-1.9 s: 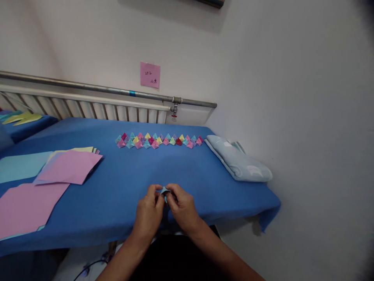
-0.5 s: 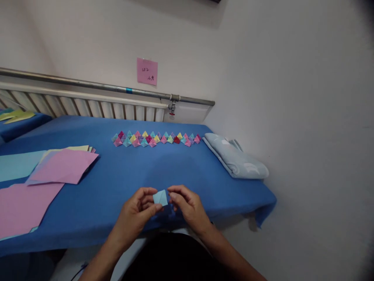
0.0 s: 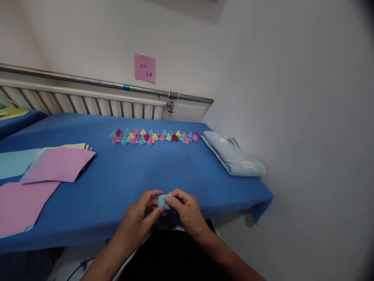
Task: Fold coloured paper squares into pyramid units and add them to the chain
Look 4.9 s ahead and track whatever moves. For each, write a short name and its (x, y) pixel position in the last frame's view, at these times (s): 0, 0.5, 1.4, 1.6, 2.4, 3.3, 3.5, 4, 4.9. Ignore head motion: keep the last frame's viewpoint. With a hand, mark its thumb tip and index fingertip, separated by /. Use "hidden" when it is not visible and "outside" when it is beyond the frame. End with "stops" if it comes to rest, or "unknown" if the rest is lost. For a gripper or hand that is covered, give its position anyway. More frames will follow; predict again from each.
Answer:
light blue folded origami paper: (164, 201) (165, 198) (161, 208) (161, 211) (160, 203) (163, 203) (162, 204) (159, 197) (158, 200)
left hand: (163, 208)/(163, 195) (162, 204)/(161, 202) (161, 208)/(150, 208) (161, 211)/(150, 211) (159, 204)/(149, 205) (161, 207)/(159, 215) (159, 207)/(155, 221) (156, 199)/(155, 211) (154, 192)/(153, 195)
right hand: (166, 197)/(167, 204) (166, 193)/(166, 199) (162, 202)/(163, 211) (162, 203)/(163, 212) (158, 208)/(161, 215) (163, 195)/(167, 207) (161, 196)/(167, 208) (159, 194)/(162, 205) (163, 202)/(158, 196)

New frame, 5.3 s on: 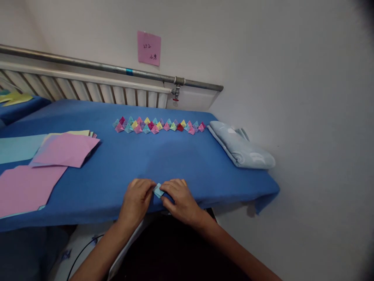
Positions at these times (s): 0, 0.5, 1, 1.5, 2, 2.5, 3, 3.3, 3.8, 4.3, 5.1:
left hand: (152, 187)/(157, 186) (154, 192)/(158, 191) (154, 193)/(158, 192) (155, 188)/(154, 190) (153, 185)/(151, 190) (154, 185)/(151, 190) (154, 184)/(151, 190) (153, 184)/(150, 189) (150, 186)/(147, 187) stops
right hand: (163, 197)/(158, 191) (160, 195)/(156, 189) (164, 192)/(160, 192) (163, 187)/(163, 191) (163, 186)/(165, 189) (162, 186)/(165, 190) (163, 185)/(165, 190) (161, 185)/(166, 189) (159, 185)/(165, 186) stops

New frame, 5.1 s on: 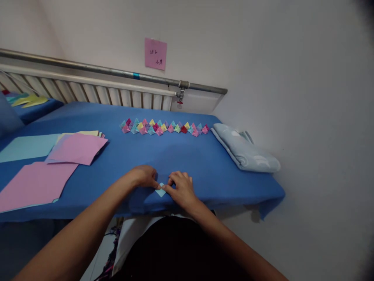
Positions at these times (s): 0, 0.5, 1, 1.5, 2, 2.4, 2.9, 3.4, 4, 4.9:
light blue folded origami paper: (161, 190) (161, 190) (162, 188) (159, 190) (165, 175) (168, 178) (167, 190) stops
left hand: (159, 187)/(152, 184) (157, 189)/(152, 185) (158, 188)/(156, 184) (153, 190)/(160, 188) (168, 179)/(160, 177) (165, 179)/(166, 179) (164, 195)/(169, 192) (164, 193)/(167, 193) (164, 187)/(161, 191) (165, 185)/(160, 189)
right hand: (162, 185)/(169, 186) (167, 188)/(169, 186) (169, 188)/(170, 185) (173, 181)/(175, 179) (168, 179)/(170, 176) (172, 180)/(169, 182) (172, 195)/(166, 191) (171, 194)/(168, 193) (172, 187)/(173, 192) (171, 187)/(173, 191)

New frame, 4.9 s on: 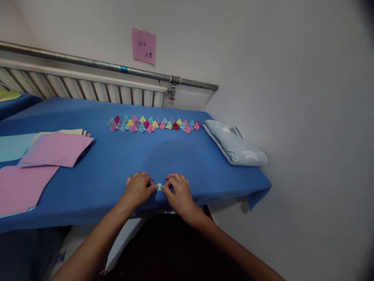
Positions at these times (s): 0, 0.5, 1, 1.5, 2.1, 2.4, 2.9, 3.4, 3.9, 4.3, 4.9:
light blue folded origami paper: (160, 187) (160, 186) (159, 187) (159, 186) (160, 187) (160, 188) (159, 188) (158, 189) (158, 188) (159, 188) (161, 177)
left hand: (156, 184)/(151, 188) (157, 184)/(152, 188) (153, 187)/(150, 186) (156, 190)/(148, 186) (156, 192)/(150, 187) (156, 193)/(151, 186) (156, 191)/(149, 187) (153, 191)/(147, 188) (153, 191)/(146, 187) (153, 190)/(146, 185) (157, 176)/(156, 178)
right hand: (163, 185)/(165, 189) (161, 186)/(165, 186) (160, 187)/(164, 185) (160, 187)/(164, 185) (165, 189)/(166, 185) (165, 188)/(165, 185) (161, 188)/(163, 184) (161, 189)/(164, 184) (161, 189)/(164, 185) (163, 188)/(165, 184) (167, 180)/(164, 180)

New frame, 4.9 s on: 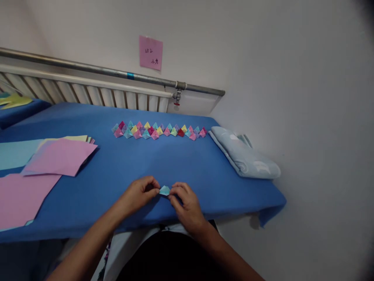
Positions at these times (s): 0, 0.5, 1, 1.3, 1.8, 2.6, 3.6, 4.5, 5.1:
light blue folded origami paper: (165, 190) (176, 170) (172, 149) (167, 147) (166, 149) stops
left hand: (161, 190)/(159, 191) (177, 166)/(176, 169) (170, 147)/(169, 149) (166, 145)/(167, 147) (165, 147)/(165, 149) (163, 148)/(161, 150) (159, 149)/(161, 150) stops
right hand: (171, 195)/(168, 194) (180, 173)/(176, 175) (174, 145)/(172, 144) (169, 144)/(167, 145) (167, 147)/(165, 148) (169, 147)/(168, 149) (169, 151)/(166, 151) (170, 149)/(165, 150) (169, 151)/(162, 149)

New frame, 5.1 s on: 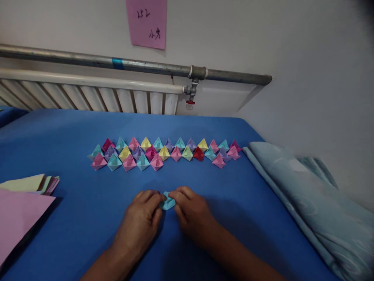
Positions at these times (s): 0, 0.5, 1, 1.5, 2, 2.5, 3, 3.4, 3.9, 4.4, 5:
light blue folded origami paper: (168, 201) (165, 203) (165, 202) (165, 203) (163, 203) (160, 200) stops
left hand: (157, 204)/(168, 200) (155, 203)/(166, 201) (158, 199)/(166, 197) (148, 198)/(151, 195) (154, 199)/(153, 195) (156, 195)/(157, 197) (150, 192)/(155, 188) (155, 210)/(158, 206) (158, 209)/(158, 214) (156, 209)/(157, 212) (157, 211)/(160, 208)
right hand: (177, 203)/(165, 196) (172, 200)/(166, 201) (172, 204)/(165, 200) (180, 194)/(167, 195) (178, 196)/(171, 199) (163, 194)/(160, 197) (168, 192)/(162, 190) (169, 207)/(161, 205) (166, 208)/(163, 209) (168, 208)/(165, 209) (165, 210)/(162, 206)

